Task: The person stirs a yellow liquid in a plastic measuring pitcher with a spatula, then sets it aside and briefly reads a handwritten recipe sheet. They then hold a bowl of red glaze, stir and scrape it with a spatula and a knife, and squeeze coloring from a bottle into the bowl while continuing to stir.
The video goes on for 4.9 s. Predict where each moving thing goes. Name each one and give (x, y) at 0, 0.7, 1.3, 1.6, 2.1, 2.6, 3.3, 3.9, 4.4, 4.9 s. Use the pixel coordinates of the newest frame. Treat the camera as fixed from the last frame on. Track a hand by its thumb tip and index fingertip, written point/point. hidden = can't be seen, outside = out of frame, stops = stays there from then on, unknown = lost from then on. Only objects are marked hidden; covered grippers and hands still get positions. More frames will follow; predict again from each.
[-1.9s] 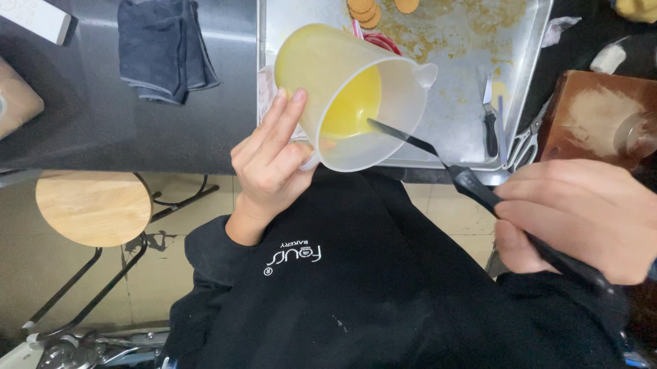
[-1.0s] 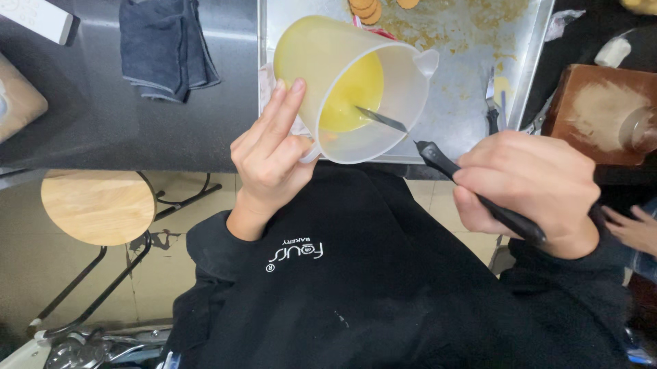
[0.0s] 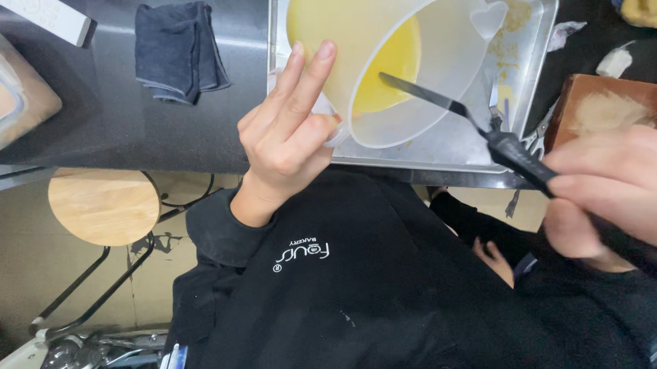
translucent plastic measuring pitcher: (388, 56) (380, 65) (375, 69) (378, 74) (379, 80) (380, 80) (379, 78) (384, 77) (380, 78) (379, 80)
black-handled offset spatula: (505, 149) (519, 168) (540, 162) (486, 149) (488, 163) (504, 179) (542, 171) (504, 160) (505, 165) (532, 147)
left hand: (330, 108)/(315, 124) (330, 114)/(314, 131) (325, 118)/(309, 136) (328, 123)/(313, 136) (328, 124)/(309, 141) (324, 124)/(310, 140) (328, 123)/(311, 139) (332, 121)/(316, 135) (330, 121)/(312, 138) (331, 124)/(312, 141)
right hand: (552, 204)/(570, 189) (531, 189)/(548, 176) (580, 195)/(601, 174) (531, 190)/(541, 177) (530, 214)/(530, 195) (550, 227)/(553, 210) (562, 220)/(583, 232) (538, 210)/(545, 191) (544, 221)/(551, 204) (558, 207)/(579, 187)

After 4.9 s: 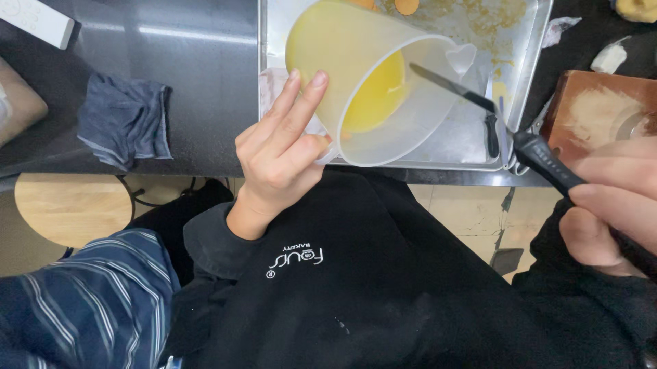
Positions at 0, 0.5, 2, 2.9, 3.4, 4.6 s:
translucent plastic measuring pitcher: (374, 82) (372, 84) (377, 110) (381, 107) (388, 115) (393, 103)
black-handled offset spatula: (529, 148) (447, 175) (414, 124) (418, 102) (415, 122) (442, 198)
left hand: (325, 127)/(307, 145) (322, 128)/(304, 144) (340, 153)/(313, 153) (343, 155)/(319, 155) (345, 153)/(321, 159) (353, 154)/(322, 155)
right hand: (554, 208)/(575, 188) (472, 205)/(483, 200) (421, 133)/(425, 121) (434, 122)/(437, 112) (438, 154)/(443, 143) (470, 248)/(470, 231)

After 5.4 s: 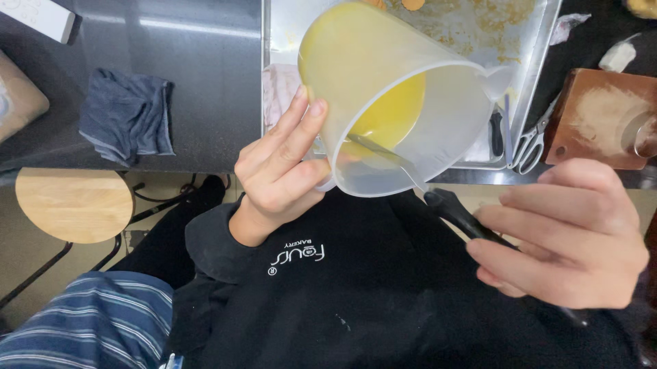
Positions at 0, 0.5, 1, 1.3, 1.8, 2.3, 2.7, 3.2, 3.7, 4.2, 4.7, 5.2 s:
translucent plastic measuring pitcher: (395, 100) (384, 96) (388, 99) (386, 95) (391, 102) (387, 98) (376, 98) (350, 95) (368, 93) (356, 89) (345, 85) (362, 122)
black-handled offset spatula: (443, 203) (539, 217) (441, 177) (463, 213) (494, 166) (450, 202) (497, 138) (413, 106) (482, 81) (481, 63) (495, 64) (489, 54)
left hand: (349, 150)/(319, 159) (326, 146)/(309, 155) (331, 143)/(311, 156) (325, 143)/(310, 153) (332, 149)/(311, 163) (324, 147)/(310, 155) (324, 143)/(308, 155) (326, 133)/(316, 150) (350, 138)/(322, 140) (349, 134)/(322, 133) (339, 131)/(306, 136) (334, 162)/(302, 160)
right hand: (467, 267)/(470, 249) (578, 289)/(583, 272) (462, 241)/(469, 217) (522, 269)/(522, 251) (510, 238)/(515, 220) (486, 264)/(491, 238) (535, 190)/(540, 161) (465, 89)/(453, 92) (573, 67)/(550, 80) (583, 69)/(562, 63) (584, 74)/(560, 56) outside/(581, 19)

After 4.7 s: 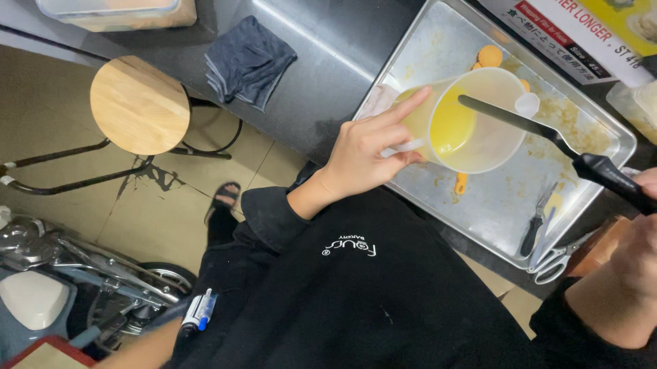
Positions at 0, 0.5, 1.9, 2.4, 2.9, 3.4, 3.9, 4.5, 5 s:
translucent plastic measuring pitcher: (464, 121) (468, 155) (345, 0) stops
black-handled offset spatula: (587, 166) (588, 156) outside stops
handwritten recipe sheet: hidden hidden hidden hidden outside (352, 54) (442, 112) (405, 66) (401, 83)
left hand: (416, 159)/(390, 148) (401, 182)/(378, 165) (285, 11)/outside unknown
right hand: (644, 214)/(624, 192) outside (381, 157)/(376, 152) (381, 151)/(377, 146) (367, 141)/(364, 135) (393, 97)/(396, 77) (485, 76)/(487, 75) (409, 141)/(413, 122) (389, 155)/(387, 141)

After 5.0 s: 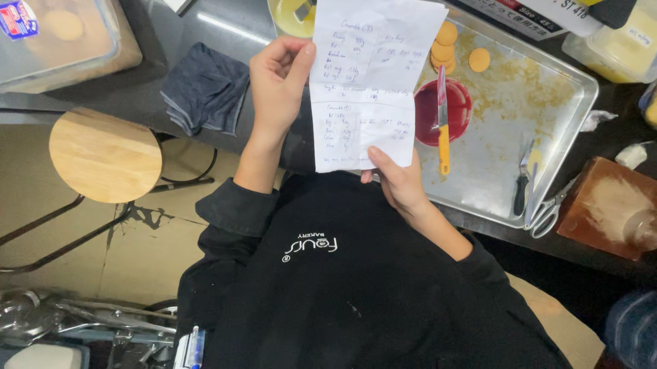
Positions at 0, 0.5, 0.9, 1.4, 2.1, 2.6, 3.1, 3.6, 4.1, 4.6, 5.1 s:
translucent plastic measuring pitcher: (291, 14) (291, 14) (291, 14) (291, 14) (291, 14) (298, 16) (369, 70) (422, 105) (421, 96) stops
black-handled offset spatula: (304, 10) (304, 10) (304, 10) (304, 10) (304, 10) (304, 7) (392, 69) (488, 101) (544, 114) (536, 122) (493, 141)
handwritten recipe sheet: (370, 84) (361, 92) (359, 92) (344, 117) (192, 28) (150, 9) stops
left hand: (311, 48)/(317, 50) (303, 55)/(309, 57) (293, 63)/(310, 89) (344, 108)/(355, 97) (195, 51)/(186, 35) (301, 50)/(284, 34) (326, 119)/(317, 112) (367, 152)/(346, 151) (364, 146)/(352, 141) (374, 146)/(359, 139) (366, 144)/(351, 147)
right hand: (372, 151)/(366, 137) (373, 147)/(368, 136) (374, 145)/(369, 134) (382, 141)/(382, 130) (380, 141)/(374, 132) (381, 166)/(377, 160) (420, 126)/(443, 88) (527, 99)/(522, 103) (625, 106)/(605, 119) (627, 133)/(605, 126) (522, 162)/(521, 154)

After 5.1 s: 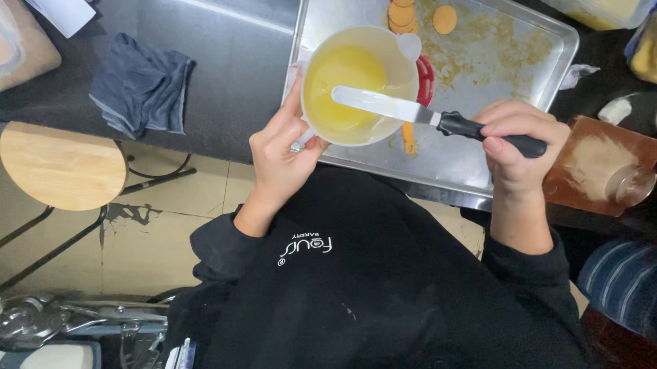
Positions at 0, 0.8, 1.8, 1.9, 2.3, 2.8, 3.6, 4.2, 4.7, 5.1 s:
translucent plastic measuring pitcher: (359, 86) (357, 86) (332, 67) (317, 46) outside outside stops
black-handled offset spatula: (450, 123) (534, 129) (518, 117) (522, 111) (532, 139) (479, 138) (514, 121) stops
bowl of red glaze: (424, 80) (424, 80) (424, 80) (424, 80) (424, 80) (424, 80) (406, 84) (420, 94) (417, 66) (415, 77)
yellow-handled knife: (409, 135) (409, 135) (409, 135) (409, 135) (409, 135) (409, 135) (453, 84) (580, 93) (605, 108) (611, 104)
left hand: (324, 132)/(308, 138) (325, 133)/(309, 132) (299, 114)/(295, 98) (297, 102)/(286, 83) (226, 25)/(204, 7) (255, 56)/(215, 39) (346, 104)/(343, 104) (350, 116)/(351, 91) (332, 106)/(330, 60) (327, 114)/(324, 63)
right hand: (486, 140)/(486, 130) (626, 153)/(584, 126) (597, 120)/(558, 134) (591, 131)/(553, 134) (502, 173)/(503, 164) (460, 166)/(463, 158) (391, 137)/(385, 142) (457, 143)/(448, 144) (488, 147)/(477, 146) (484, 145)/(473, 140)

